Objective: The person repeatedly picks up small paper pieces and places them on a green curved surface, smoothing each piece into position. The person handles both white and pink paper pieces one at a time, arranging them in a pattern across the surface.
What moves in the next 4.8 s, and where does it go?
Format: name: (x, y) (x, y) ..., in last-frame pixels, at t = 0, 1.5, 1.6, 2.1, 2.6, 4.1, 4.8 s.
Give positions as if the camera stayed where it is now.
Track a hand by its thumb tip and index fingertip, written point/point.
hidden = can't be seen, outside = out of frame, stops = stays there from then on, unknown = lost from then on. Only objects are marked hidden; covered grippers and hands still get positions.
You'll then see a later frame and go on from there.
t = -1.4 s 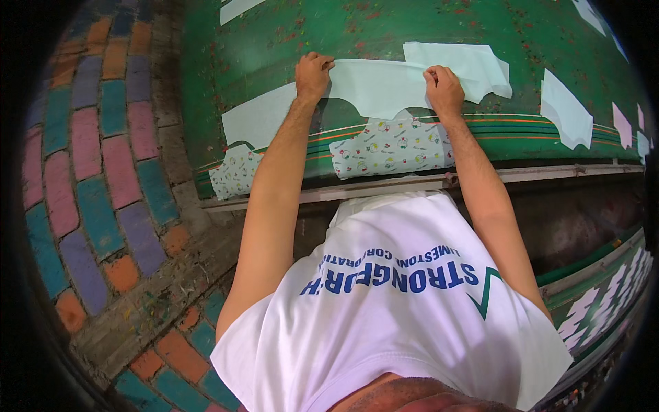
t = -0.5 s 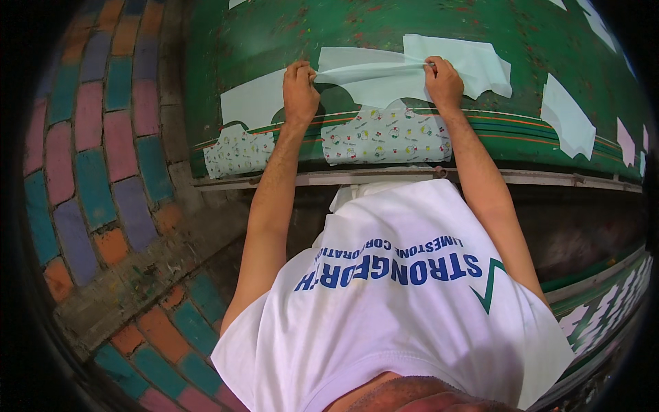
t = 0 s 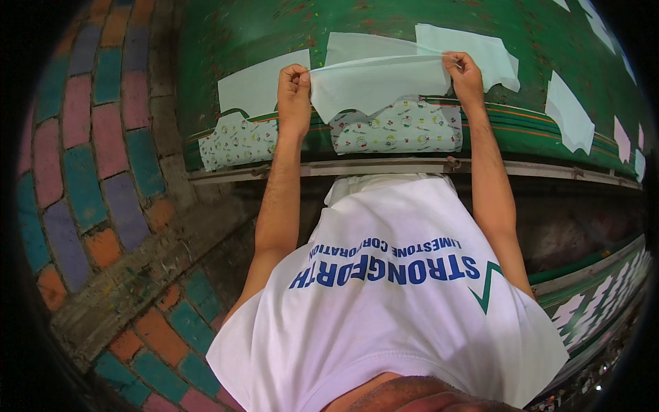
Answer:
pale blue cut-out piece: (379, 84) (243, 46) (242, 43) (250, 34) stops
pale blue cut-out piece: (369, 46) (369, 46) (369, 46) (369, 46) (369, 46) (266, 41) (266, 7)
left hand: (306, 75)/(308, 71) (229, 49)/(225, 48) (228, 49)/(222, 45) (266, 39)/(247, 29) (343, 38)/(328, 12) (216, 43)/(218, 35) (232, 21)/(228, 14)
right hand: (444, 57)/(446, 56) (324, 28)/(323, 12) (323, 28)/(322, 11) (323, 31)/(319, 14) (422, 55)/(419, 43) (340, 36)/(327, 40) outside

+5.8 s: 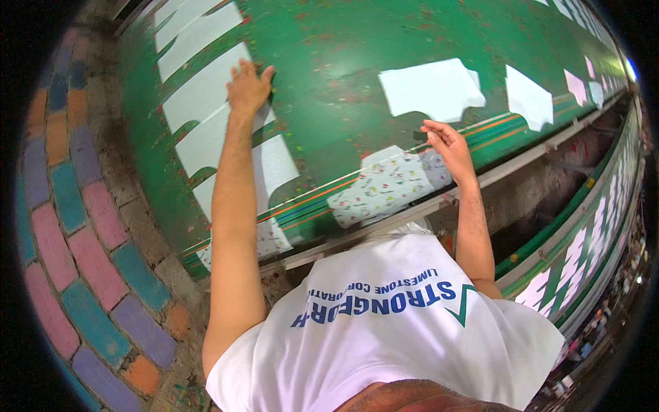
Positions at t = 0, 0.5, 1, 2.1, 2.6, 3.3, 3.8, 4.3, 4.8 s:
pale blue cut-out piece: (430, 90) (430, 90) (430, 88) (467, 117) (509, 96) (520, 97) (527, 101) (476, 124) (418, 114)
left hand: (272, 68)/(248, 61) (381, 74)/(372, 69) (381, 82)/(372, 78) (408, 84)/(399, 85) (411, 48)/(383, 39) (489, 84)/(493, 72) (521, 114)/(515, 93) (448, 103)/(443, 96) (355, 112)/(342, 116)
right hand: (430, 135)/(424, 124) (472, 80)/(467, 73) (452, 77)/(453, 70) (495, 125)/(497, 120) (520, 85)/(524, 80) (529, 87)/(524, 84) (523, 98)/(513, 84) (485, 114)/(475, 122) (458, 97)/(447, 87)

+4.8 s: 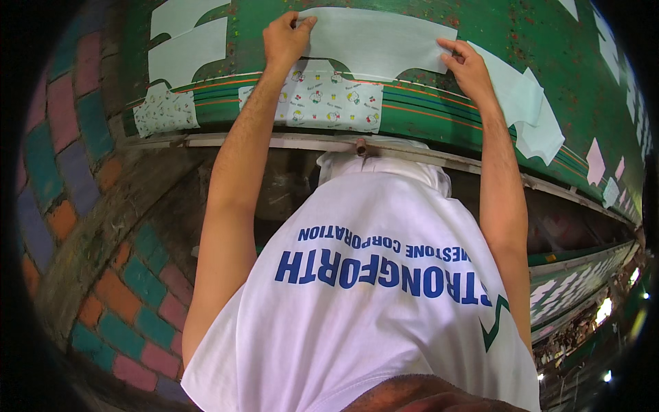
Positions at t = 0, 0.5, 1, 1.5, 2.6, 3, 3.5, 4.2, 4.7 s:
pale blue cut-out piece: (505, 88) (505, 88) (505, 88) (505, 88) (506, 95) (503, 91) (462, 60) outside outside
left hand: (313, 19)/(302, 19) (314, 16)/(302, 14) (367, 39)/(341, 6) (460, 58)/(456, 37) (448, 41)/(449, 36) (449, 53)/(460, 54) (394, 34)/(409, 33) outside outside
right hand: (444, 56)/(437, 42) (437, 56)/(435, 38) (453, 71)/(452, 54) (508, 93)/(506, 83) (517, 94)/(518, 80) (518, 88)/(522, 70) (507, 58)/(506, 55) (436, 1)/outside (446, 10)/outside

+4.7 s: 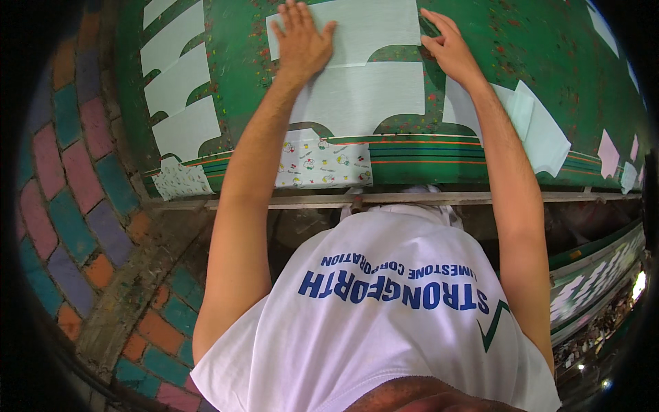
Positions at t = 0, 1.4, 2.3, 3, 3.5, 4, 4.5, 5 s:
pale blue cut-out piece: (468, 105) (483, 102) (456, 103) (424, 81) (358, 37) outside outside outside
left hand: (332, 23)/(298, 3) (478, 105)/(473, 80) (388, 72)/(386, 64) (411, 61)/(410, 33) (284, 20)/(278, 12) outside outside (433, 8)/outside
right hand: (421, 38)/(422, 14) (521, 87)/(516, 84) (437, 58)/(427, 59) (431, 59)/(434, 61) (437, 37)/(425, 38) outside outside (499, 75)/(497, 62)

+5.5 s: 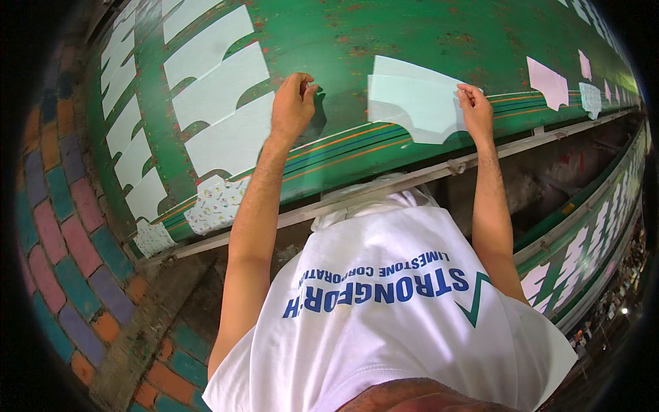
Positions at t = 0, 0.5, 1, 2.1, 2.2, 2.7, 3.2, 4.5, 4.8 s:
pale blue cut-out piece: (417, 98) (431, 103) (433, 100) (534, 90) (535, 92) (541, 106) (462, 91) (417, 73) (417, 73)
left hand: (315, 87)/(309, 82) (371, 82)/(369, 76) (372, 72)/(375, 58) (501, 95)/(497, 88) (512, 91)/(508, 84) (527, 98)/(529, 80) (415, 96)/(407, 94) (427, 77)/(400, 51) (479, 79)/(466, 53)
right hand: (458, 93)/(459, 86) (465, 96)/(467, 87) (466, 101)/(468, 97) (550, 81)/(550, 76) (541, 83)/(543, 75) (528, 98)/(519, 87) (487, 65)/(481, 61) (488, 63)/(482, 62) (515, 72)/(509, 72)

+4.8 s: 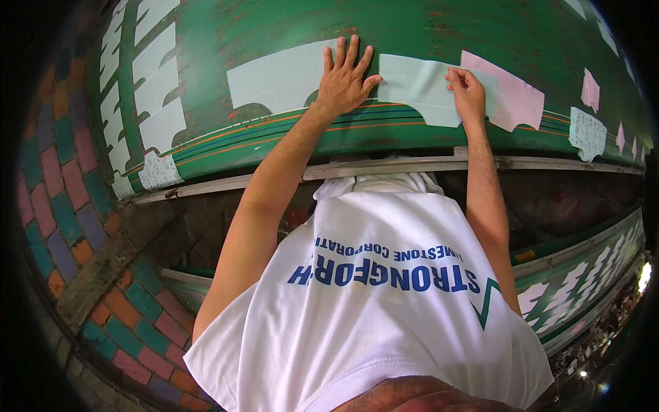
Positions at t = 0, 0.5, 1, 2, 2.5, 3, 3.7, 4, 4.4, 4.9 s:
pale blue cut-out piece: (427, 88) (427, 88) (427, 88) (420, 89) (420, 76) (357, 80) (256, 29) (266, 26) (279, 24) (279, 24)
left hand: (379, 78)/(367, 47) (370, 62)/(367, 60) (368, 61)/(373, 54) (383, 62)/(391, 57) (380, 84)/(384, 81) (323, 82)/(321, 77) (234, 38)/(232, 30) (235, 37)/(232, 28) (299, 18)/(272, 5) (360, 19)/outside
right hand: (450, 71)/(448, 72) (481, 76)/(475, 71) (476, 78)/(478, 68) (475, 87)/(482, 73) (481, 88)/(484, 76) (455, 56)/(454, 53) (340, 17)/outside (337, 15)/outside (403, 36)/(405, 21) (492, 85)/(497, 73)

